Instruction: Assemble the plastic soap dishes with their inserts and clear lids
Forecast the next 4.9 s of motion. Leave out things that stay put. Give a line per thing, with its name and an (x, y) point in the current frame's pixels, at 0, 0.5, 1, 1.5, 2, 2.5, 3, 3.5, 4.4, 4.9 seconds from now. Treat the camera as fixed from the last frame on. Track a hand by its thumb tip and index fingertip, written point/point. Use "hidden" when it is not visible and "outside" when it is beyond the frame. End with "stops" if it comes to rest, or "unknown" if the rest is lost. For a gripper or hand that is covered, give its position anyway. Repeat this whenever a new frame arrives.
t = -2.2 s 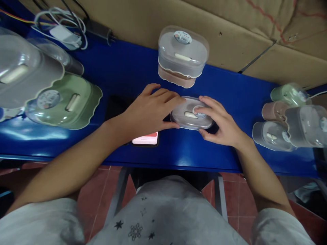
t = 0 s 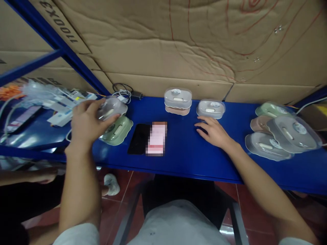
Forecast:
gray soap dish: (117, 105) (156, 104) (154, 108) stops
gray soap dish with clear lid: (293, 133) (293, 133) (289, 129) (240, 114) (236, 115) stops
green soap dish: (117, 130) (117, 130) (118, 129) (120, 126) (152, 96) stops
gray soap dish: (266, 146) (266, 146) (266, 146) (266, 146) (266, 146) (260, 148) (213, 133) (207, 126) (207, 127) (204, 126)
gray soap dish: (110, 114) (110, 114) (110, 114) (110, 114) (110, 114) (116, 115) (116, 113) (127, 114) (129, 117) (129, 117)
clear lid with sticker: hidden hidden hidden hidden hidden hidden hidden hidden (203, 105) (211, 107)
left hand: (119, 114)/(107, 99) (159, 111)/(157, 98) (123, 123)/(109, 108) (127, 125)/(119, 114) (160, 102)/(152, 86) (121, 100)/(116, 91) (120, 120)/(110, 106) (130, 119)/(124, 108) (196, 116)/(196, 102) (205, 117)/(211, 106)
right hand: (198, 130)/(194, 126) (202, 126)/(198, 123) (276, 131)/(302, 117) (232, 118)/(247, 106) (232, 120)/(247, 108) (263, 160)/(267, 143) (215, 144)/(216, 127) (208, 134)/(209, 119) (226, 108)/(226, 100) (202, 135)/(203, 127)

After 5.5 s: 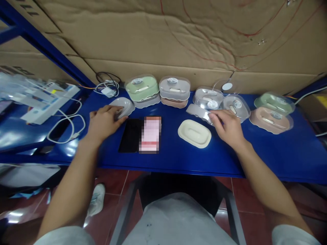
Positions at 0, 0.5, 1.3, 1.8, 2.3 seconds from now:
gray soap dish: (201, 114) (209, 107) (214, 126) (213, 132) (213, 132)
gray soap dish: (122, 108) (101, 99) (92, 117) (110, 104) (108, 98)
clear lid with sticker: (209, 99) (209, 99) (209, 99) (208, 100) (210, 113)
left hand: (126, 116)/(123, 109) (103, 110)/(99, 103) (104, 122)/(99, 115) (129, 111)/(114, 101) (128, 106)/(107, 95)
right hand: (210, 116)/(206, 115) (222, 118)/(219, 114) (217, 124)/(212, 114) (207, 107)/(211, 92) (212, 122)/(205, 117)

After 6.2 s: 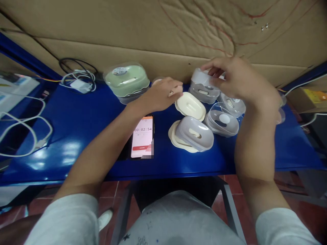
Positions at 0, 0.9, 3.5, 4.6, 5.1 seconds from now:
gray soap dish: (133, 97) (133, 97) (133, 97) (133, 97) (128, 83)
green soap dish: (127, 80) (127, 80) (199, 68) (194, 71) (205, 70)
gray soap dish: (204, 78) (199, 109) stops
pink soap dish: (171, 88) (167, 98) (195, 95) stops
clear lid with sticker: (124, 73) (124, 73) (170, 85) (163, 90) (163, 90)
right hand: (212, 81)/(199, 73) (177, 105)/(169, 99) (205, 79)/(205, 71) (196, 79)/(197, 72) (210, 77)/(212, 73)

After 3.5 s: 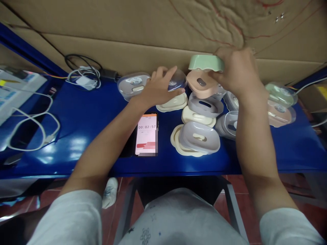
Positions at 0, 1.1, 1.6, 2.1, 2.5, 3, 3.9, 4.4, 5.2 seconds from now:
gray soap dish: (134, 86) (134, 86) (131, 75) (128, 66) (151, 39) (168, 69) (160, 63) (165, 80) (153, 78)
green soap dish: (206, 64) (201, 67) (212, 66) (224, 72) stops
cream soap dish insert: hidden (196, 81) (185, 82) stops
cream soap dish insert: hidden hidden hidden hidden (168, 43) (176, 78) (179, 72) (164, 76) (146, 81)
clear lid with sticker: hidden hidden hidden (125, 56) hidden hidden (152, 60) (151, 68) (128, 86)
clear lid with sticker: (175, 82) (168, 87) stops
left hand: (185, 91)/(176, 68) (188, 95)/(185, 62) unknown
right hand: (212, 75)/(212, 67) (203, 75)/(204, 68) (218, 73)/(219, 69) (203, 66)/(204, 34) (182, 72)/(170, 35) (179, 81)/(168, 49) (181, 87)/(176, 81) (177, 83)/(161, 57) (175, 82)/(168, 78)

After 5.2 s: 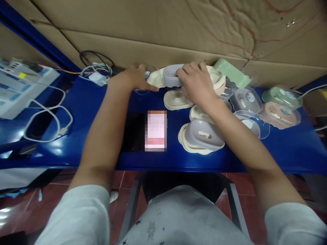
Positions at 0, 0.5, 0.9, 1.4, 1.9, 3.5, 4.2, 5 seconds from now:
gray soap dish: (229, 90) hidden hidden hidden (227, 88) (223, 88) (220, 91) (222, 87)
gray soap dish: (175, 76) (170, 75) (167, 74) (160, 75) (159, 75) stops
green soap dish: (231, 73) (231, 73) (220, 67) (188, 76) stops
pink soap dish: (220, 87) (220, 87) (220, 87) (216, 86) (213, 83) stops
clear lid with sticker: (143, 83) (117, 92) stops
right hand: (186, 81)/(179, 77) (209, 72)/(208, 53) (217, 79)/(215, 73) (217, 77)/(215, 69) (228, 99)/(223, 77) (225, 94)/(223, 80) (228, 104)/(218, 96) (223, 101)/(215, 92)

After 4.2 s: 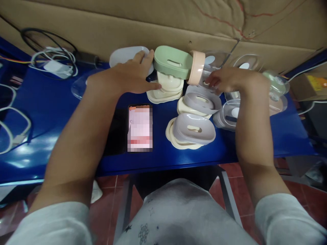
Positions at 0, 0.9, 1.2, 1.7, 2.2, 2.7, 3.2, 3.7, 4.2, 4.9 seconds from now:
gray soap dish: (208, 79) (210, 75) (210, 77) (208, 81) (209, 80) (222, 55) (191, 51) stops
clear lid with sticker: (231, 112) (231, 112) (231, 112) (231, 112) (231, 112) (231, 112) (231, 112) (231, 112) (243, 110) (254, 108)
left hand: (162, 87)/(152, 50) (155, 82)/(146, 46) (132, 78)/(123, 59) (131, 78)/(125, 62) (134, 83)/(133, 71) (136, 83)/(134, 73) (139, 85)/(139, 77) (134, 97)/(142, 78) (119, 81)/(128, 79) (106, 82)/(112, 76)
right hand: (217, 93)/(207, 85) (212, 90)/(203, 80) (213, 84)/(206, 81) (215, 90)/(205, 86) (212, 90)/(205, 81) (229, 58)/(221, 58) (271, 37)/(254, 35) (254, 132)/(262, 115) (244, 127)/(244, 113) (231, 130)/(234, 123)

